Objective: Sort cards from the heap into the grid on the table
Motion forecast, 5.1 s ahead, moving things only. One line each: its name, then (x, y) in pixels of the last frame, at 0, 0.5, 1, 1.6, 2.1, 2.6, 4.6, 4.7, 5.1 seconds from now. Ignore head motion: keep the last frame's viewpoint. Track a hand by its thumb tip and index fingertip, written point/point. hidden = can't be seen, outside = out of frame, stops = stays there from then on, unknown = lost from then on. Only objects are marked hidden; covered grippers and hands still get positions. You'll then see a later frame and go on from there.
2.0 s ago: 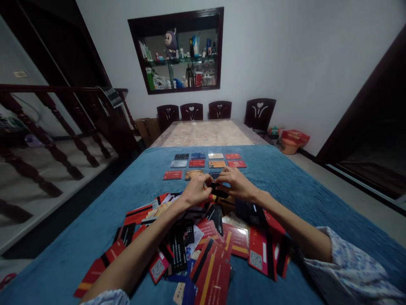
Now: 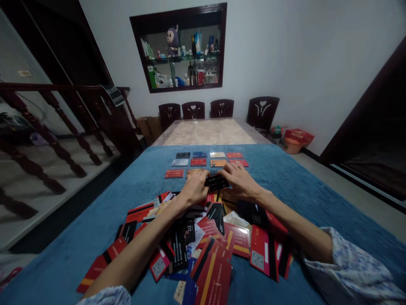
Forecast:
black card with white text: (217, 182) (216, 181) (211, 183) (190, 171) (183, 158) stops
left hand: (205, 187)/(210, 180) (206, 191)/(210, 179) (199, 190)/(205, 179) (181, 177)/(185, 170) (175, 164)/(180, 159) (175, 159)/(179, 156) (177, 158)/(181, 153) (176, 157)/(180, 152) (174, 158)/(179, 156)
right hand: (226, 187)/(217, 175) (223, 190)/(216, 176) (219, 190)/(213, 178) (198, 177)/(198, 168) (190, 164)/(190, 158) (189, 158)/(189, 154) (189, 157)/(188, 154) (189, 155)/(188, 153) (193, 157)/(192, 158)

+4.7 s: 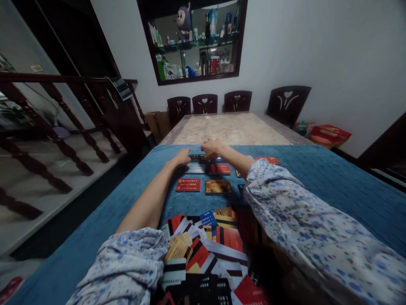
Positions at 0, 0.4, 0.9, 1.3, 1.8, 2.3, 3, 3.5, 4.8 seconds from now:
red card with black and gold stripes: outside outside outside outside outside outside (258, 262) (254, 253) (257, 239)
left hand: (188, 159)/(192, 153) (186, 161)/(192, 159) (195, 180)/(200, 179) (204, 193)/(212, 192) (233, 229)/(241, 231) outside/(289, 267) (256, 258)/(256, 229) (247, 245)/(262, 232) (260, 264)/(265, 251)
right hand: (206, 158)/(203, 154) (212, 162)/(211, 163) (226, 179)/(224, 180) (237, 201)/(236, 201) (272, 237)/(274, 238) (283, 251)/(285, 252) (289, 263)/(281, 257) outside/(271, 262) (287, 294)/(276, 262)

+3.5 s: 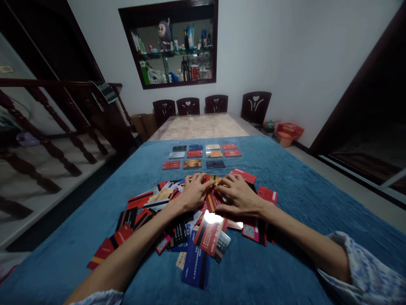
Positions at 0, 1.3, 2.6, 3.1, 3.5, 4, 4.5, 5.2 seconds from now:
red card with black and gold stripes: (214, 200) (216, 192) (214, 184) (215, 182) (213, 179) (212, 176) (204, 174) (179, 164)
left hand: (206, 190)/(215, 184) (211, 196)/(215, 191) (200, 186)/(213, 178) (201, 187)/(212, 176) (198, 184)/(209, 171) (202, 180)/(207, 170) (195, 179)/(201, 166) (172, 171)/(178, 161)
right hand: (214, 210)/(216, 194) (220, 203)/(219, 194) (225, 186)/(217, 178) (225, 187)/(216, 176) (224, 184)/(217, 173) (223, 179)/(216, 168) (213, 179)/(208, 166) (189, 169)/(188, 160)

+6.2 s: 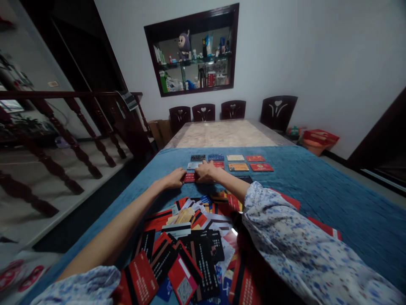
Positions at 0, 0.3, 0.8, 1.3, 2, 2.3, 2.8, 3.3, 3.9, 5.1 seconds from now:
red card: (289, 201) (289, 201) (289, 201) (289, 201) (289, 201) (289, 201) (289, 201) (291, 200) (291, 199) (289, 188)
left hand: (181, 183)/(187, 179) (180, 183)/(186, 179) (181, 183)/(187, 177) (179, 179)/(186, 170) (204, 176)/(208, 178) (222, 186)/(226, 185) (249, 193)/(253, 194) (263, 200)/(278, 194) (262, 196)/(275, 197) (262, 183)/(269, 184)
right hand: (198, 181)/(198, 177) (199, 181)/(197, 176) (199, 180)/(196, 175) (203, 172)/(202, 168) (239, 171)/(238, 173) (264, 179)/(262, 182) (289, 196)/(286, 194) (295, 208)/(288, 202) (294, 203)/(286, 200) (296, 195)/(289, 191)

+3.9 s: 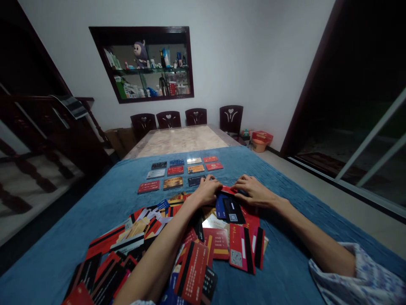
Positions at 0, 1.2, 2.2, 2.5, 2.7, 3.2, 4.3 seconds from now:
red card: (228, 191) (227, 183) (231, 179) (228, 183) (229, 185) (230, 184) (223, 170)
left hand: (213, 193)/(223, 191) (212, 182)/(218, 182) (214, 182)/(222, 178) (220, 185)/(226, 182) (218, 185)/(223, 184) (215, 185)/(221, 181) (214, 178)/(216, 171)
right hand: (234, 194)/(230, 192) (235, 187)/(232, 185) (235, 177)/(230, 176) (230, 181)/(227, 181) (233, 182)/(228, 180) (237, 187)/(231, 178) (229, 178)/(225, 167)

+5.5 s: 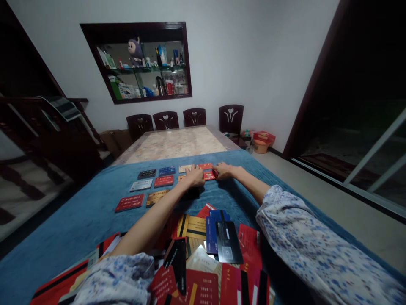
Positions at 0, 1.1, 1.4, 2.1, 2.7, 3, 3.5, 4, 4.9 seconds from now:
black card with QR code: (228, 241) (228, 241) (228, 241) (224, 233) (223, 225) (224, 224) (221, 216) (219, 208) (228, 206)
left hand: (202, 181)/(202, 178) (205, 197)/(216, 190) (211, 222)/(231, 222) (207, 234)/(224, 223) (214, 229)/(217, 220) (217, 230)/(216, 224) (206, 213)/(215, 210) (205, 208)/(212, 205) (207, 209)/(216, 206)
right hand: (217, 180)/(212, 172) (221, 179)/(214, 171) (223, 185)/(216, 178) (228, 201)/(221, 199) (228, 238)/(223, 220) (231, 236)/(224, 220) (232, 213)/(228, 211) (233, 212)/(229, 213) (233, 203)/(228, 201)

